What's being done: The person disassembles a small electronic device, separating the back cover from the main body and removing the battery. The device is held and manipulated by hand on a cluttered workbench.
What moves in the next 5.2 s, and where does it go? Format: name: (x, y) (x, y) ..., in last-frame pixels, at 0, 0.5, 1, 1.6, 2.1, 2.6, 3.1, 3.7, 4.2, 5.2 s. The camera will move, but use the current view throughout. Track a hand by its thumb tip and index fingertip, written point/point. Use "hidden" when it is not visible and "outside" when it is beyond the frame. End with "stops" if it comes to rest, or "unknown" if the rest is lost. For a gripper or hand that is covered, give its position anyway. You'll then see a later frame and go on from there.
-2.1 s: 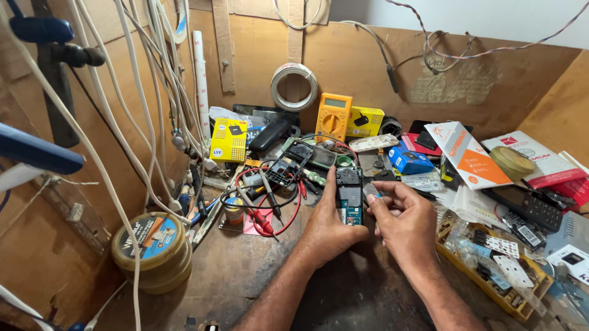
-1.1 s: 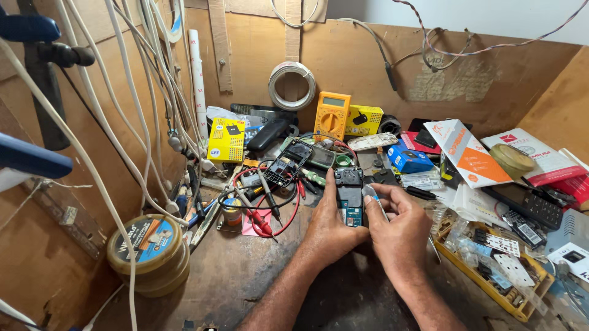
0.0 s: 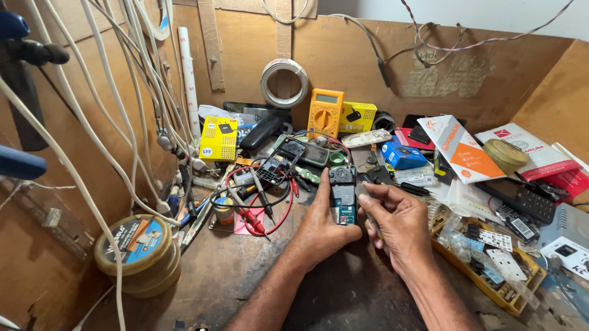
phone circuit board with screen and keypad: (342, 195) (344, 196) (344, 196) (331, 193) (319, 195) (316, 193) (320, 198) (333, 202) (344, 211) (348, 211)
phone front housing with beige keypad: (354, 200) (358, 201) (356, 204) (348, 207) (354, 201) (377, 197) (364, 211) (358, 198) stops
small blue and silver pry tool: (363, 192) (366, 193) (362, 191) (368, 206) (377, 198) (404, 198) (390, 202) (392, 209) (394, 219) (394, 219)
left hand: (356, 230)/(325, 164) (358, 231)/(325, 165) (359, 230)/(328, 168) (339, 206)/(344, 174) (302, 176)/(336, 171) (298, 171)/(339, 168) (307, 174)/(337, 174) (317, 181)/(346, 187) (340, 188)/(361, 197) (345, 189)/(364, 199)
right hand: (361, 199)/(361, 187) (363, 199)/(363, 189) (364, 195)/(362, 186) (358, 205)/(360, 198) (366, 202)/(370, 196) (389, 196)/(395, 191) (380, 198)/(391, 191) (382, 201)/(387, 181) (368, 195)/(363, 179) (368, 198)/(369, 182)

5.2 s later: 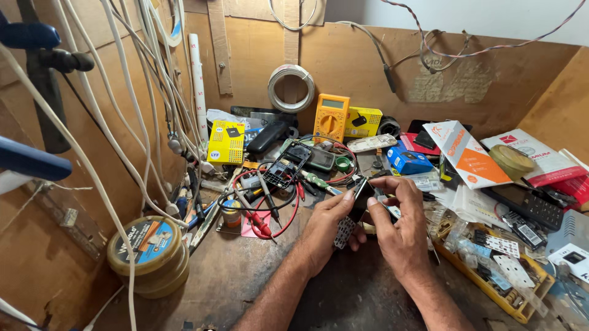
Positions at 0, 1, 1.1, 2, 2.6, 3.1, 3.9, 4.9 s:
phone circuit board with screen and keypad: (353, 213) (323, 192) (322, 191) (333, 195) (349, 208) (374, 204) (381, 196) (351, 184)
left hand: (350, 191)/(369, 202) (307, 177)/(332, 172) (305, 178)/(331, 171) (314, 180)/(336, 177) (330, 186)/(361, 197) (343, 187)/(361, 197) (342, 198)/(340, 181) (336, 188)/(339, 181)
right hand: (373, 201)/(374, 185) (336, 236)/(338, 226) (332, 238)/(336, 230) (357, 208)/(358, 203) (383, 192)/(376, 192) (398, 193)/(401, 187) (405, 195)/(415, 187) (369, 206)/(382, 190)

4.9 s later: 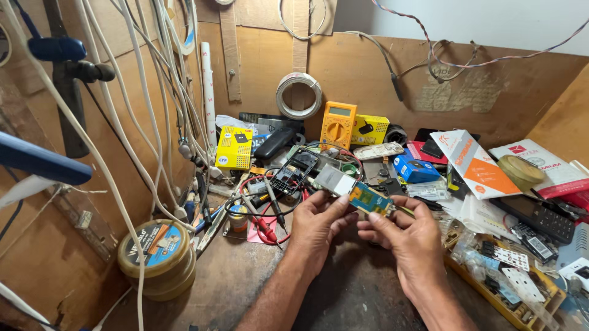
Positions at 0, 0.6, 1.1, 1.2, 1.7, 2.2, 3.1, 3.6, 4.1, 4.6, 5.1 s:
phone circuit board with screen and keypad: (359, 192) (342, 202) (348, 204) (350, 204) (351, 206) (352, 207) (351, 210) (352, 208) (352, 209) stops
left hand: (344, 196)/(346, 189) (340, 207)/(329, 191) (349, 217)/(350, 189) (349, 217)/(350, 190) (351, 218)/(354, 193) (350, 221)/(354, 196) (350, 223)/(354, 198) (350, 224)/(354, 197) (350, 224)/(354, 196) (353, 228)/(360, 200) (354, 227)/(361, 199)
right hand: (376, 214)/(390, 199) (370, 212)/(370, 208) (363, 208)/(362, 201) (363, 209)/(362, 203) (365, 209)/(363, 204) (370, 209)/(367, 204) (366, 213)/(364, 209) (367, 213)/(364, 206) (368, 210)/(366, 207) (362, 213)/(367, 211) (371, 210)/(374, 209)

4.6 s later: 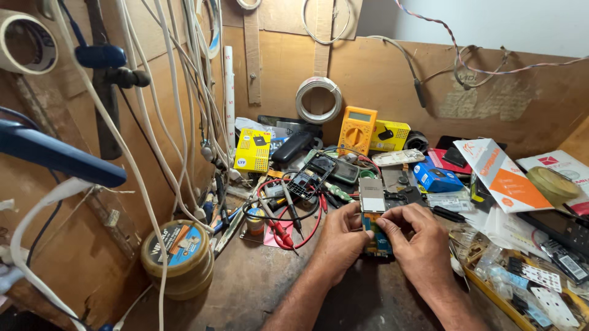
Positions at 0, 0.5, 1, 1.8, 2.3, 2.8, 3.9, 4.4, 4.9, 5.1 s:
phone circuit board with screen and keypad: (374, 219) (375, 219) (348, 200) (386, 214) (398, 213) (395, 211) (392, 212) (375, 206) (357, 213) (359, 214)
black phone rear housing: (311, 177) (311, 177) (311, 177) (311, 177) (326, 173) (356, 187) hidden (318, 193) stops
left hand: (372, 236)/(379, 208) (372, 235)/(380, 208) (348, 215)/(348, 192) (379, 224)/(378, 195) (323, 193)/(329, 171) (339, 182)/(358, 180) (337, 197)/(328, 162) (380, 210)/(372, 183) (340, 195)/(363, 190) (343, 197)/(365, 192)
right hand: (381, 222)/(387, 220) (390, 219)/(393, 218) (428, 209)/(427, 209) (392, 223)/(396, 228) (404, 219)/(407, 230) (402, 215)/(403, 224) (399, 217)/(405, 225) (381, 233)/(387, 218) (397, 216)/(401, 213) (394, 217)/(399, 216)

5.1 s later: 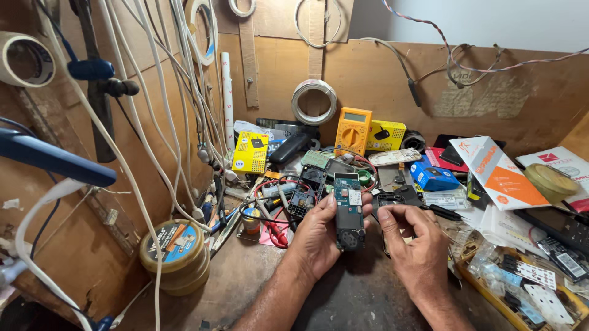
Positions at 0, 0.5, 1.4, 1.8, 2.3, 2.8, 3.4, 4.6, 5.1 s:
phone circuit board with screen and keypad: (349, 211) (349, 213) (354, 206) (359, 204) (359, 204) (358, 206) stops
left hand: (333, 194)/(355, 189) (333, 196)/(354, 191) (339, 195)/(354, 186) (315, 183)/(349, 185) (311, 183)/(350, 188) (308, 183)/(346, 187) (335, 198)/(338, 195) (335, 203)/(340, 198) (320, 195)/(333, 197)
right hand: (382, 212)/(388, 212) (372, 217)/(376, 214) (350, 239)/(372, 204) (362, 234)/(387, 199) (363, 233)/(388, 199) (365, 234)/(381, 205) (364, 238)/(375, 211) (365, 237)/(380, 207) (365, 238)/(380, 206)

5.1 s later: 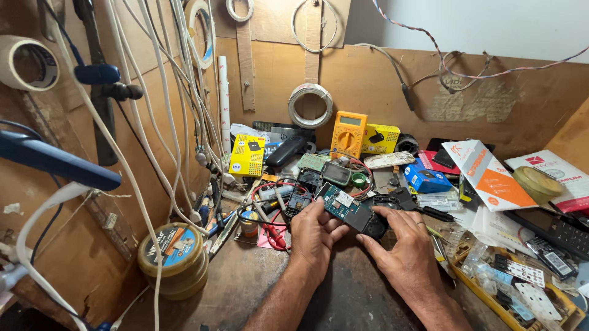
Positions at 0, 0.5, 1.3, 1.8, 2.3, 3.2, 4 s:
phone circuit board with screen and keypad: (351, 211) (350, 211) (357, 201) (375, 195) (387, 192) (362, 200) (379, 233)
left hand: (317, 197)/(331, 200) (305, 193)/(330, 195) (303, 184)/(342, 186) (335, 192)/(349, 198) (352, 198)/(356, 180) (366, 209)/(363, 200) (382, 252)/(368, 214)
right hand: (362, 239)/(377, 208) (361, 240)/(376, 210) (363, 232)/(376, 207) (374, 223)/(377, 202) (397, 214)/(376, 204) (363, 229)/(357, 215) (457, 206)/(436, 209)

